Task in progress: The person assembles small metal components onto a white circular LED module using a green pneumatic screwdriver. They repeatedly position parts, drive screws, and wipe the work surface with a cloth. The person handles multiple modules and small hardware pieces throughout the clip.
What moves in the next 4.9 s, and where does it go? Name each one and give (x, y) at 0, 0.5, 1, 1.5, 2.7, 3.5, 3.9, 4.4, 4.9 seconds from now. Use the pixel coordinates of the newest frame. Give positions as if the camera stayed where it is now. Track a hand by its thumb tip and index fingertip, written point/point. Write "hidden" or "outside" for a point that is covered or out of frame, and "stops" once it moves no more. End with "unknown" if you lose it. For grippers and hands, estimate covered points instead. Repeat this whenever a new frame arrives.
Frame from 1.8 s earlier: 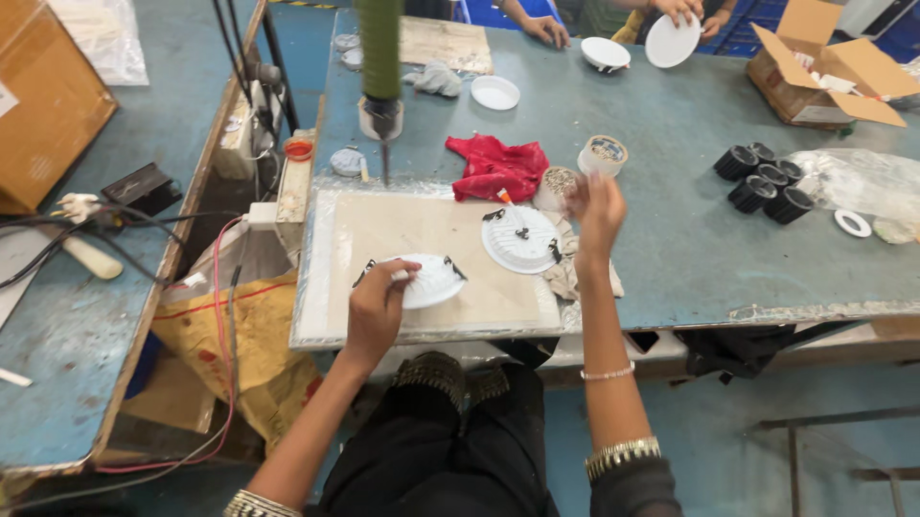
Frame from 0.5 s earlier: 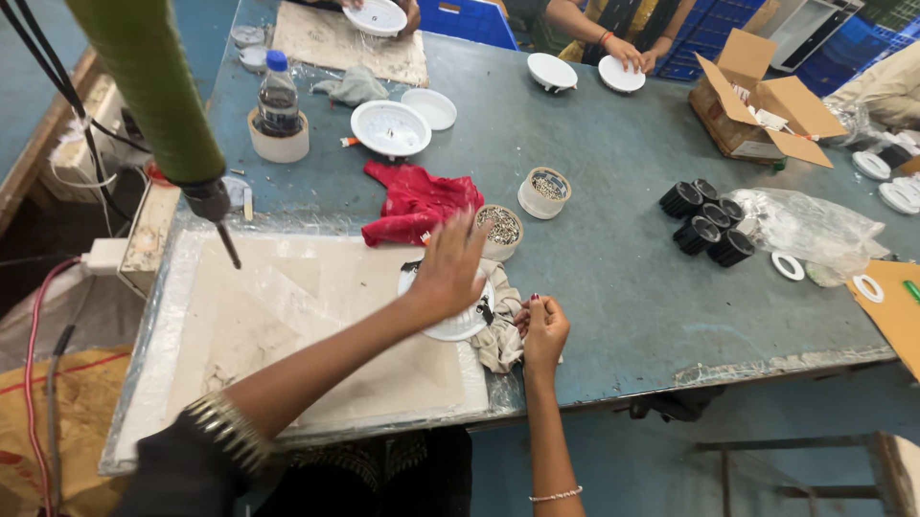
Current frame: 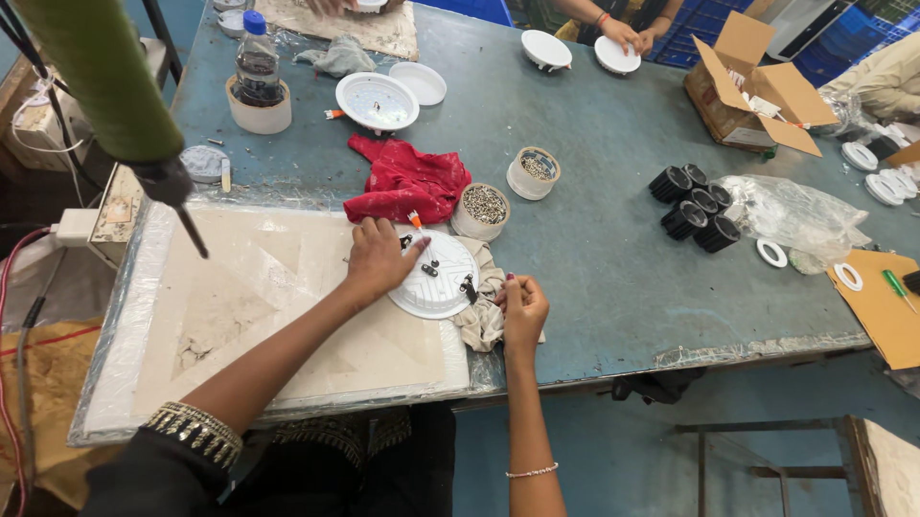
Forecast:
white round LED module: (433, 274) (433, 275) (438, 276) (457, 283) (270, 334) (253, 342) (259, 345) stops
small black wire clamp: (430, 269) (430, 269) (444, 276) (469, 287) (272, 332) (257, 336) (261, 337) stops
left hand: (429, 244)/(385, 228) (431, 219)/(389, 225) (441, 210)/(411, 231) (439, 217)/(441, 224) (257, 307)/(244, 262) (234, 311)/(245, 280) (235, 313)/(249, 292) stops
right hand: (511, 277)/(505, 286) (488, 282)/(490, 289) (489, 283)/(488, 293) (506, 277)/(496, 292) (470, 277)/(477, 279) (269, 326)/(276, 315) (275, 331)/(279, 321) (279, 324)/(280, 314) (281, 321)/(290, 314)

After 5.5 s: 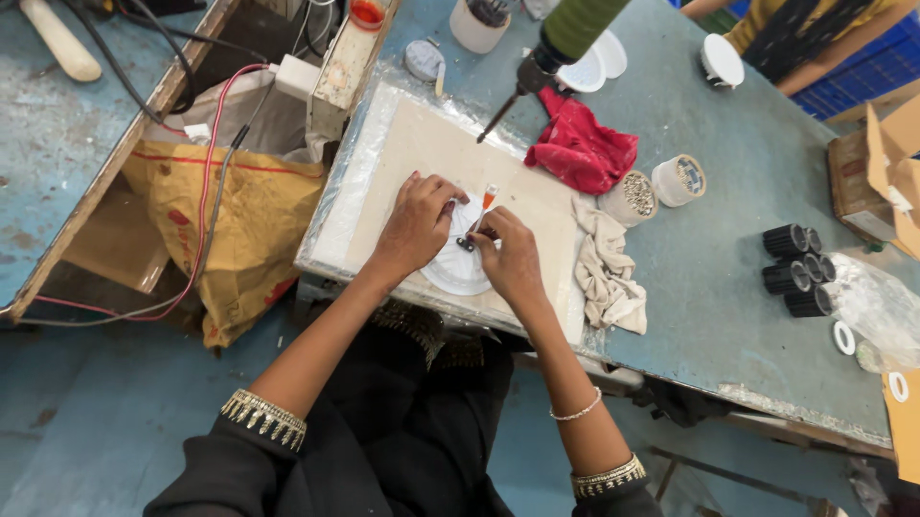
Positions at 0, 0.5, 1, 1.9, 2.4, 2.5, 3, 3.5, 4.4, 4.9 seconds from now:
green pneumatic screwdriver: (575, 29) (575, 29) (598, 56) (646, 113) (660, 124) (667, 125) (674, 125) (662, 125) (661, 124) (665, 117)
right hand: (471, 236)/(482, 234) (551, 77)/(583, 32) unknown

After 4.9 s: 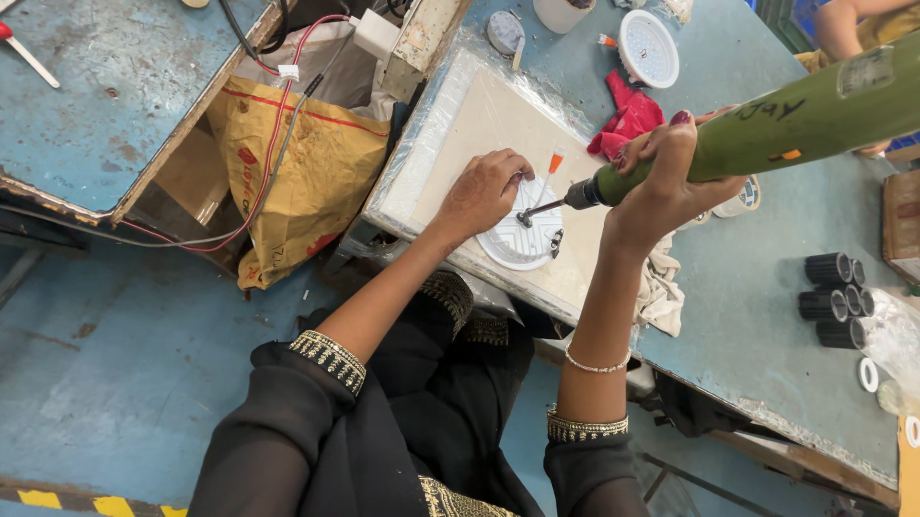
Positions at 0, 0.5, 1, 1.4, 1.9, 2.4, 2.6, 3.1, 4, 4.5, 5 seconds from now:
green pneumatic screwdriver: (769, 126) (760, 133) (762, 115) (776, 97) (769, 83) (782, 103) (769, 99) (774, 81) (782, 62) (793, 105) (753, 120)
small black wire clamp: (523, 220) (523, 220) (523, 220) (524, 209) (528, 197) (528, 193) (529, 195) (530, 208) (531, 206) (524, 195) (524, 193)
left hand: (515, 178)/(525, 179) (515, 178)/(525, 179) (518, 199)/(527, 190) (523, 217)/(521, 209) (516, 199)/(523, 189) (516, 194)/(521, 183) (515, 195)/(525, 187) (518, 207)/(533, 202) (530, 216)/(532, 208) (522, 203)/(525, 192) (522, 202)/(526, 191)
right hand: (683, 125)/(716, 115) (669, 132)/(708, 111) (676, 118)/(716, 107) (692, 92)/(709, 89) (865, 32)/(819, 30) (892, 122)/(754, 87) (878, 122)/(747, 80) (863, 111)/(739, 69) (841, 103)/(708, 67) (840, 152)/(726, 111) (780, 166)/(684, 123)

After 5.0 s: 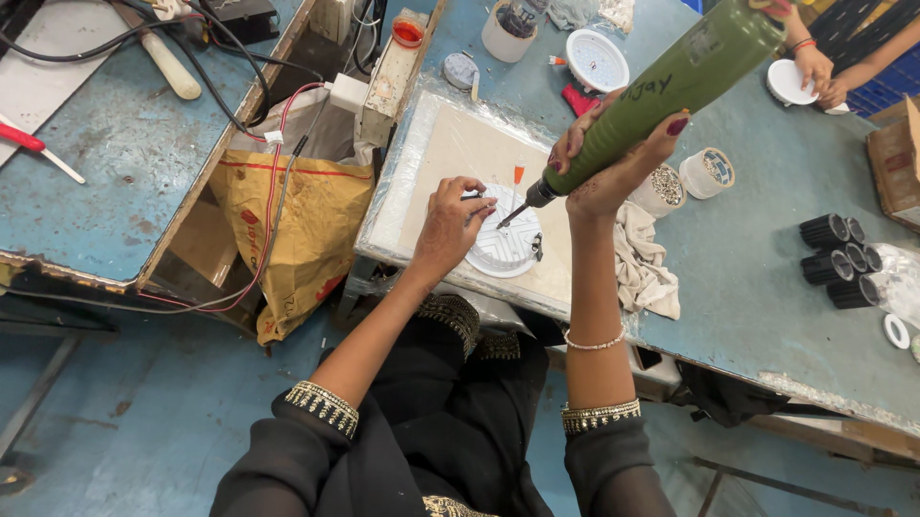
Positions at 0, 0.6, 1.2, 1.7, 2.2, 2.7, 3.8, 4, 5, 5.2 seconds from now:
green pneumatic screwdriver: (658, 98) (655, 104) (674, 106) (658, 110) (628, 119) (618, 121) (617, 105) (616, 104) (620, 103) (624, 106)
right hand: (688, 130)/(605, 113) (682, 145)/(602, 123) (702, 141)/(618, 120) (680, 150)/(599, 127) (649, 151)/(580, 129) (636, 150)/(571, 136) (638, 130)/(568, 123) (638, 131)/(567, 122) (642, 139)/(567, 124) (644, 141)/(570, 129)

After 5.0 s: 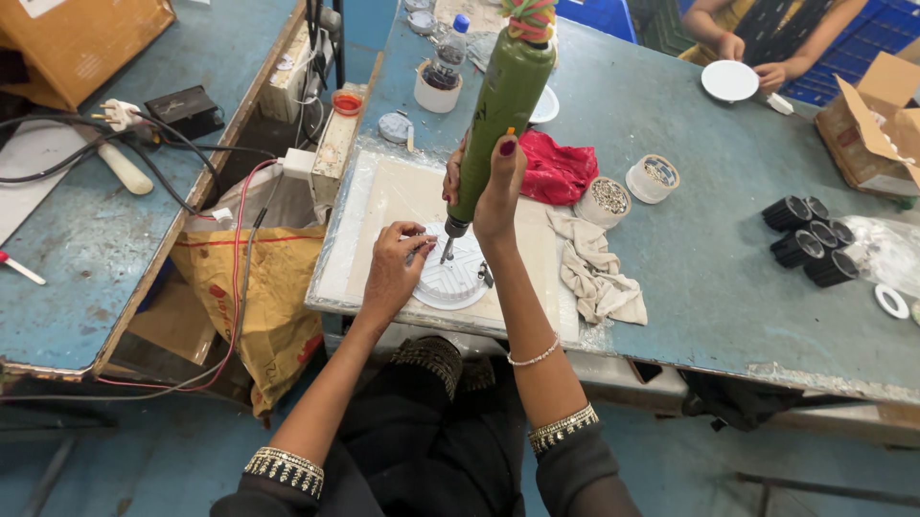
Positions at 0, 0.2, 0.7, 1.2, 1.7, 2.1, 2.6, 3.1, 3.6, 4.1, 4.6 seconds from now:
green pneumatic screwdriver: (497, 122) (508, 123) (520, 127) (514, 126) (546, 132) (541, 138) (542, 130) (550, 112) (510, 115) (519, 110) (518, 126)
right hand: (516, 148)/(465, 149) (520, 150)/(469, 153) (521, 150)/(468, 153) (520, 148)/(466, 151) (560, 155)/(497, 153) (552, 159)/(488, 161) (550, 136)/(489, 144) (572, 130)/(502, 138) (580, 142)/(510, 146) (574, 160)/(507, 154) (559, 136)/(494, 140)

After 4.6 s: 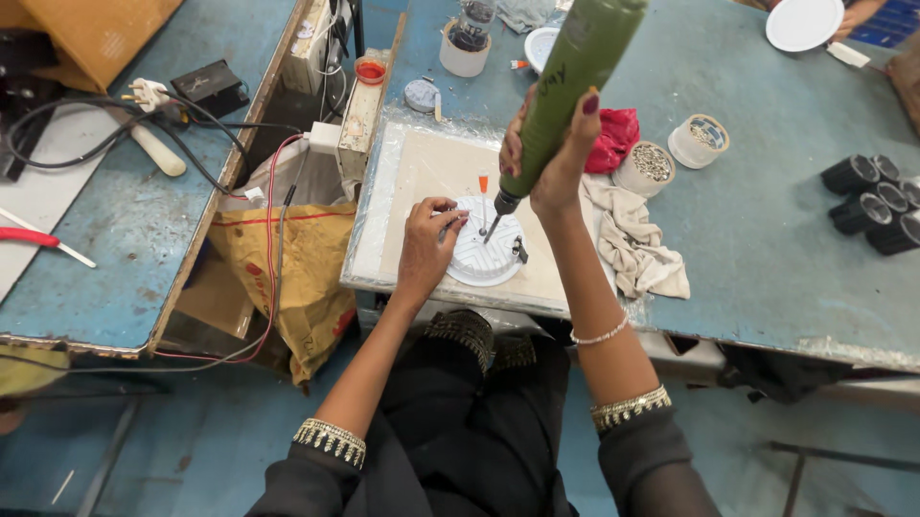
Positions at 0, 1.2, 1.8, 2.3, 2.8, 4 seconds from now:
green pneumatic screwdriver: (565, 89) (583, 107) (615, 76) outside stops
left hand: (463, 222)/(464, 213) (461, 226)/(463, 216) (465, 229)/(465, 220) (486, 237)/(493, 236) (489, 253)/(486, 250) (487, 270)/(484, 257)
right hand: (602, 100)/(528, 105) (617, 125)/(541, 120) outside/(602, 14) (502, 248)/(495, 230) (501, 257)/(500, 251) (509, 264)/(507, 257)

